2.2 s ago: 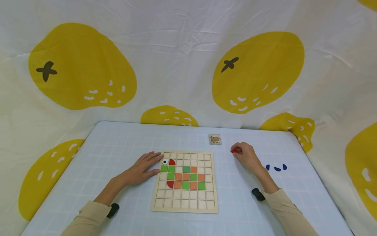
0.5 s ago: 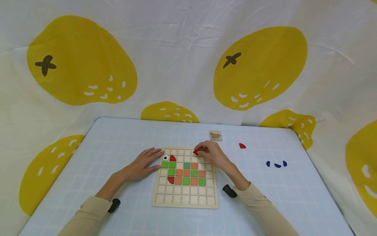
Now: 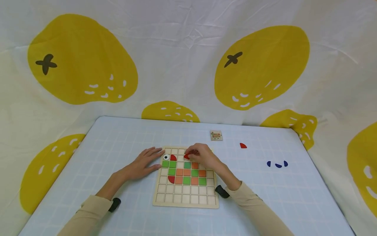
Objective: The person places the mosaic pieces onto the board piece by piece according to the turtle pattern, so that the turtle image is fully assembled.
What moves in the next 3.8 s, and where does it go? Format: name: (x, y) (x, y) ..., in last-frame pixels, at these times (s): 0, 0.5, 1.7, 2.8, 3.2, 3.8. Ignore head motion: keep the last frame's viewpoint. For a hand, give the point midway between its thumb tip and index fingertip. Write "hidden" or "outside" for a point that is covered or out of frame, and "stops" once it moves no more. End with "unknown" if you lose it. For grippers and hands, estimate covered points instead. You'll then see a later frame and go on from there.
red quarter-circle mosaic piece: (187, 157) (180, 162) (181, 165) stops
right hand: (186, 157) (179, 162) (187, 160) (218, 149) (229, 146) (241, 144)

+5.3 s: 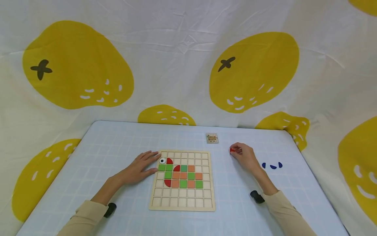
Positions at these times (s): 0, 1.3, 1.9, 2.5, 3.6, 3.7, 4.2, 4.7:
red quarter-circle mosaic piece: (233, 150) (209, 159) (199, 165) (198, 169) stops
right hand: (231, 151) (208, 160) (199, 166) (195, 168) (216, 162) (219, 162) (239, 159) (255, 163)

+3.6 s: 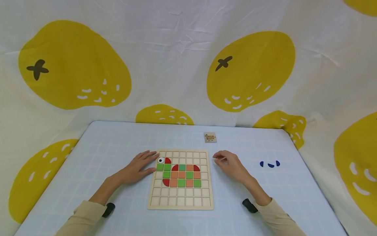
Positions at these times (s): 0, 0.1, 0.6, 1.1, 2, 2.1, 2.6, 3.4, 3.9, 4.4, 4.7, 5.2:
blue semicircle mosaic piece: (262, 164) (262, 164) (262, 164) (262, 164) (261, 166) (261, 166) (262, 169) (249, 168) (242, 167) (231, 167) (224, 168) (211, 171)
right hand: (214, 161) (217, 161) (237, 158) (253, 161) (260, 169) (260, 169) (261, 172) (254, 167) (243, 167) (232, 167) (224, 168) (211, 172)

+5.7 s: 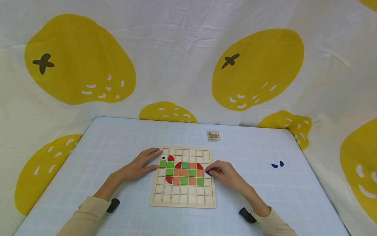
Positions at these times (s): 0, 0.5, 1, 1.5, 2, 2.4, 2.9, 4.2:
right hand: (208, 174) (207, 174) (206, 175) (221, 168) (239, 165) (251, 163) (265, 163) (273, 168)

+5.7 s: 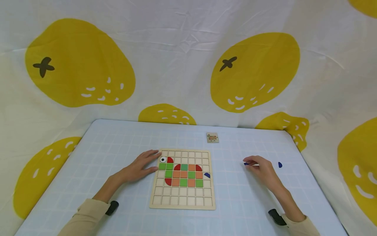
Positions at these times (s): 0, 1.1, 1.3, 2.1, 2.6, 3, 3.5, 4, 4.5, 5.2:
blue semicircle mosaic piece: (247, 164) (219, 167) (212, 170) (195, 181) (190, 189) (190, 192) stops
right hand: (246, 165) (217, 170) (211, 173) (193, 185) (189, 193) (188, 195) (188, 196) (195, 188) (211, 176) (235, 169)

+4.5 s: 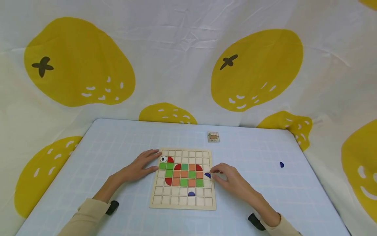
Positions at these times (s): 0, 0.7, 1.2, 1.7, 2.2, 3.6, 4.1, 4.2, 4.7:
blue semicircle mosaic piece: (282, 165) (282, 165) (282, 165) (282, 165) (282, 165) (274, 164) (263, 160) (259, 159) (246, 157)
right hand: (211, 176) (236, 169) (253, 165) (265, 162) (275, 163) (274, 167) (264, 163) (261, 162) (248, 160)

